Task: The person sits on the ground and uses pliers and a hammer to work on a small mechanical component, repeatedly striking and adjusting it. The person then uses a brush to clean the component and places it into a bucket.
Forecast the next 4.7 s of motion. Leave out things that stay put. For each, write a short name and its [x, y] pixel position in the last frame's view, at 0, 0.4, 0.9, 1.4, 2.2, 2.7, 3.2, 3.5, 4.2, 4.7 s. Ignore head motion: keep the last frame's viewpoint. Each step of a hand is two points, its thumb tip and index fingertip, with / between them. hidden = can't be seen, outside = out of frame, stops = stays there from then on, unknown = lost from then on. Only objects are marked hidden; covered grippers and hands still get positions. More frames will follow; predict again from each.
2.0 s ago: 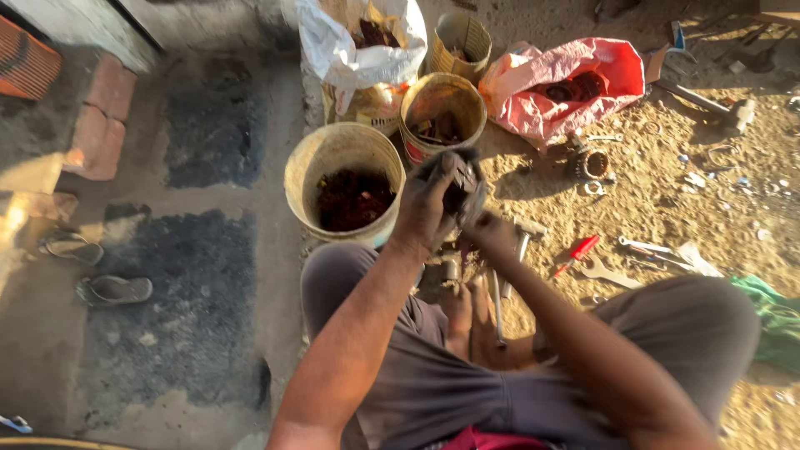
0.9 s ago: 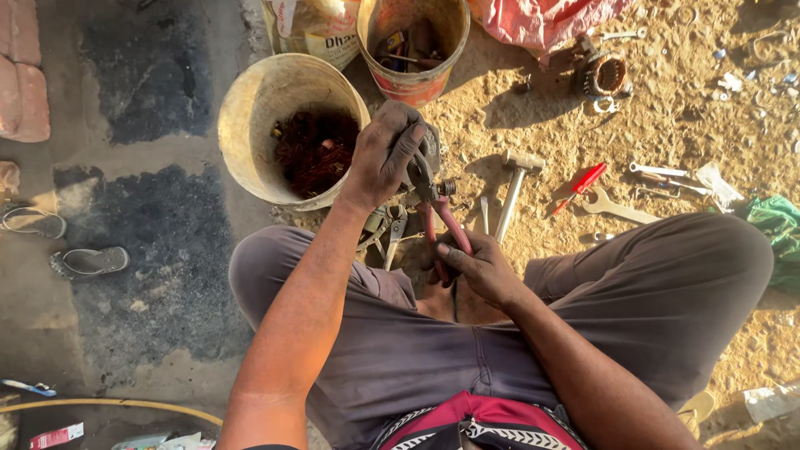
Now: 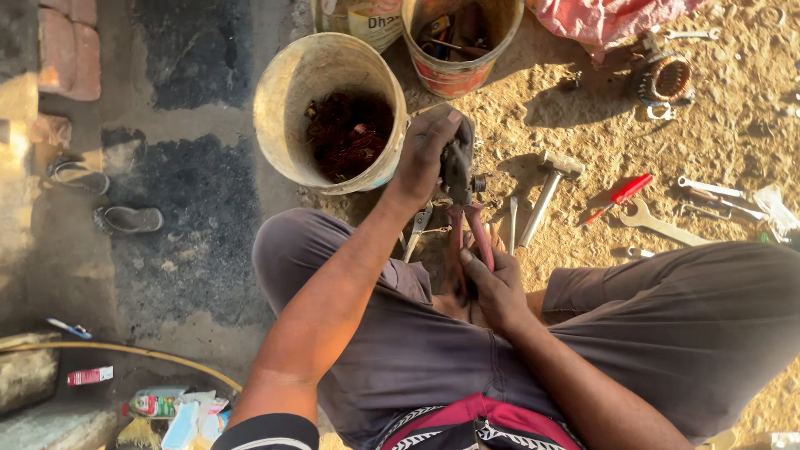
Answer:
red-handled pliers: [465, 210] [455, 205] [498, 273] [479, 215] [511, 172] [501, 186] [513, 181] [560, 226] [520, 159] [581, 145]
small dark mechanical component: [451, 145] [440, 137] [298, 93] [385, 97] [440, 124] [453, 123] [445, 127] [451, 140] [494, 192] [527, 181]
left hand: [450, 115]/[458, 141] [433, 111]/[445, 129] [236, 51]/[297, 71] [346, 55]/[403, 86] [426, 92]/[465, 101] [445, 99]/[461, 109] [448, 102]/[448, 108] [428, 91]/[465, 130] [493, 135]/[517, 169] [510, 164]/[520, 181]
right hand: [466, 254]/[458, 262] [481, 253]/[476, 264] [503, 316]/[486, 321] [486, 259]/[484, 278] [503, 218]/[487, 210] [493, 223]/[478, 226] [488, 224]/[489, 214] [507, 211]/[512, 210] [480, 220]/[505, 171] [534, 197]/[543, 171]

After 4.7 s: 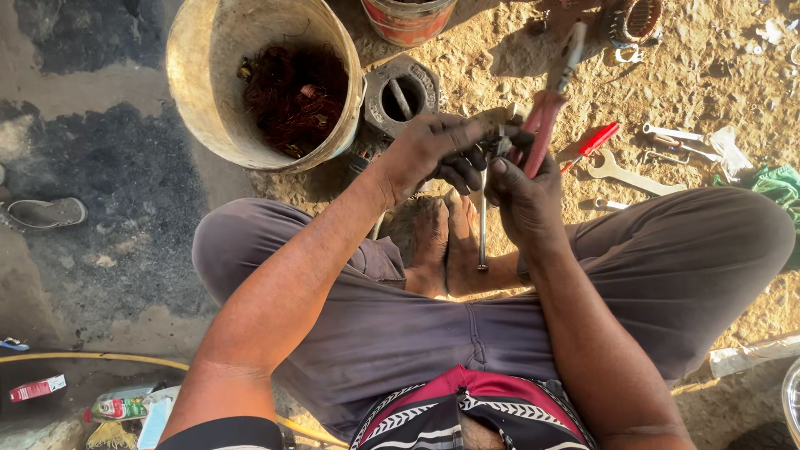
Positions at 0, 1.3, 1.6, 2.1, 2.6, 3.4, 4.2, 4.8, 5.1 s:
red-handled pliers: [550, 100] [589, 144] [666, 143] [517, 103] [558, 108] [528, 105] [482, 127] [446, 146] [445, 147]
small dark mechanical component: [492, 145] [422, 115] [444, 112] [476, 146] [521, 139] [489, 154] [401, 73] [410, 83] [411, 92]
left hand: [473, 127]/[484, 144] [422, 97]/[443, 101] [433, 99]/[459, 99] [454, 110]/[483, 139] [453, 159]/[437, 159] [501, 161]/[503, 139] [412, 83]/[421, 55] [404, 90]/[428, 65] [403, 98]/[427, 69]
right hand: [500, 162]/[509, 131] [600, 136]/[586, 117] [621, 156]/[683, 132] [497, 157]/[492, 152] [528, 140]/[522, 136] [501, 152]/[493, 145] [462, 174]/[456, 173] [443, 185]/[448, 178] [444, 188]/[463, 192]

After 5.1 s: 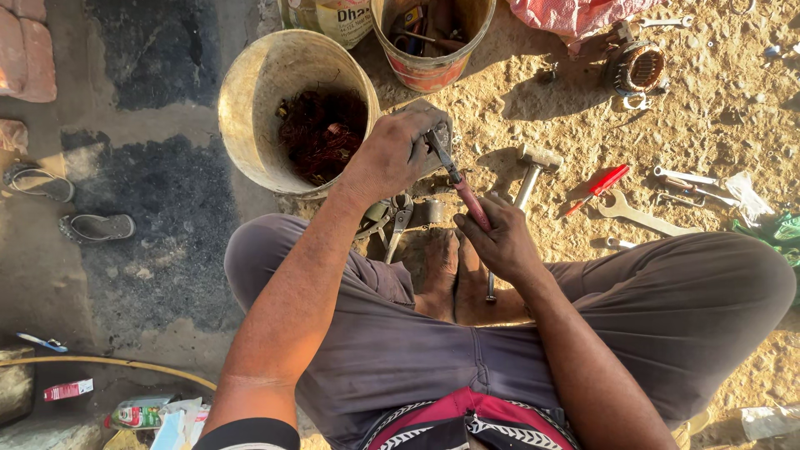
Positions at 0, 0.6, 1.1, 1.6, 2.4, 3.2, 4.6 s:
red-handled pliers: [460, 183] [489, 176] [484, 177] [472, 181] [466, 183] [465, 188] [508, 208]
small dark mechanical component: [429, 135] [444, 134] [431, 116] [438, 119] stops
left hand: [422, 140]/[443, 116] [450, 102]/[465, 94] [429, 124]/[437, 109] [437, 119]/[444, 105] [442, 129]/[444, 115] [422, 114]/[440, 104] [452, 118]/[449, 114]
right hand: [457, 219]/[475, 224] [475, 216]/[473, 225] [473, 213]/[471, 223] [464, 217]/[455, 214] [467, 218]/[456, 222] [470, 223]/[462, 235] [492, 223]/[483, 235]

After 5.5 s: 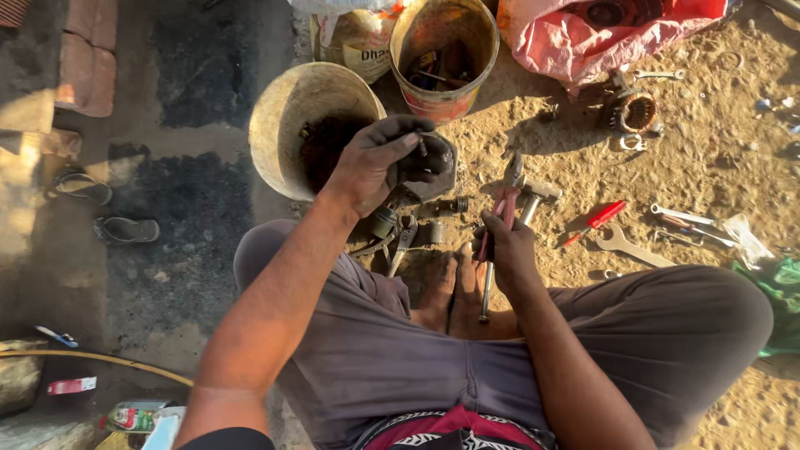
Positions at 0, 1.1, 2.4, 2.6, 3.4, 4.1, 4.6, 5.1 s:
red-handled pliers: [508, 200] [524, 202] [512, 195] [514, 202] [445, 209] stops
small dark mechanical component: [421, 148] [391, 149] [393, 130] [397, 134] [422, 154] [422, 162] stops
left hand: [413, 137]/[428, 126] [395, 142]/[399, 146] [391, 134]/[402, 127] [395, 133]/[404, 129] [417, 154]/[430, 147] [423, 163]/[426, 162] stops
right hand: [487, 216]/[485, 226] [524, 162]/[533, 156] [506, 191]/[526, 211] [504, 212]/[516, 214] [451, 238]/[447, 234] [452, 236]/[447, 227] [454, 235]/[447, 221] [456, 239]/[444, 242]

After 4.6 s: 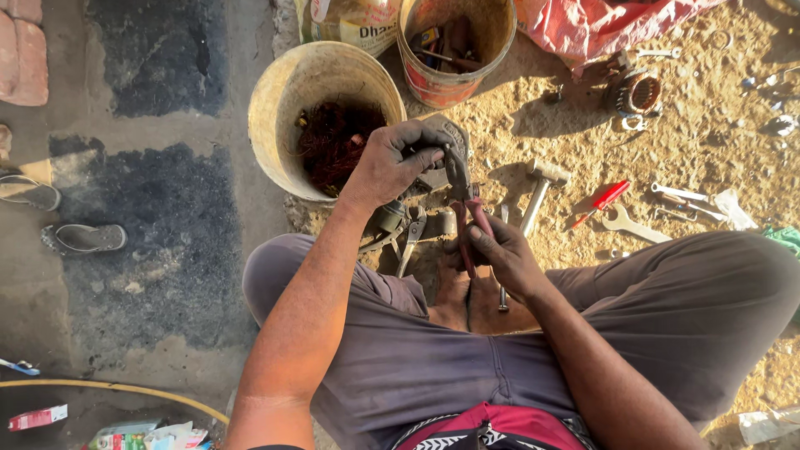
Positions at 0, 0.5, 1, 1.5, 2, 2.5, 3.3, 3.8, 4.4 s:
right hand: [475, 228]/[462, 212] [479, 233]/[461, 235] [479, 233]/[462, 239] [469, 229]/[459, 236] [466, 231]/[461, 237] [473, 231]/[456, 228] [462, 227]/[461, 222] [471, 234]/[458, 222] [470, 231]/[459, 238]

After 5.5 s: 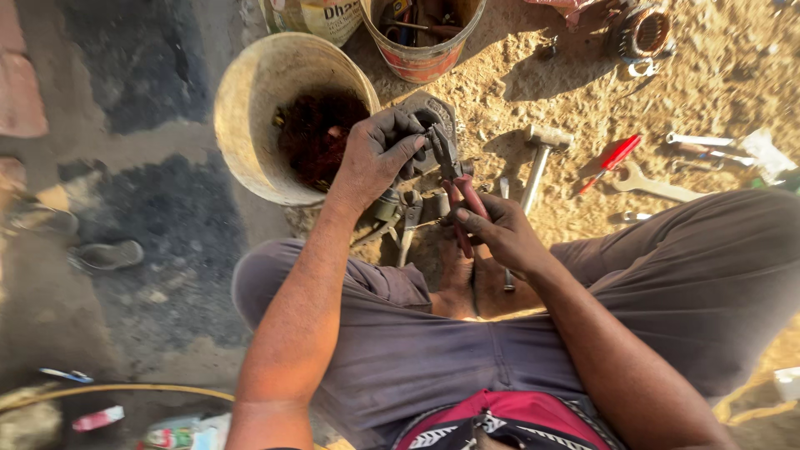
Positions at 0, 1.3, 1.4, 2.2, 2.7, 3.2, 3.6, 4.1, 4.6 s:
red-handled pliers: [455, 183] [466, 171] [473, 167] [459, 173] [461, 169] [456, 175] [454, 175] [448, 171] [451, 164]
small dark mechanical component: [425, 135] [412, 128] [413, 129] [425, 137] [424, 136] [431, 125] [430, 120] [416, 122] [417, 120]
left hand: [422, 140]/[421, 137] [417, 127]/[422, 154] [418, 129]/[420, 145] [430, 132]/[432, 152] [427, 129]/[424, 145] [441, 132]/[430, 132] [442, 137]/[436, 124] [415, 124]/[425, 134] [425, 127]/[416, 137]
right hand: [463, 213]/[452, 204] [457, 206]/[457, 203] [461, 203]/[461, 204] [451, 209]/[456, 199] [456, 208]/[458, 191] [447, 211]/[446, 199] [444, 212]/[439, 206] [438, 210]/[439, 191] [444, 204]/[447, 186]

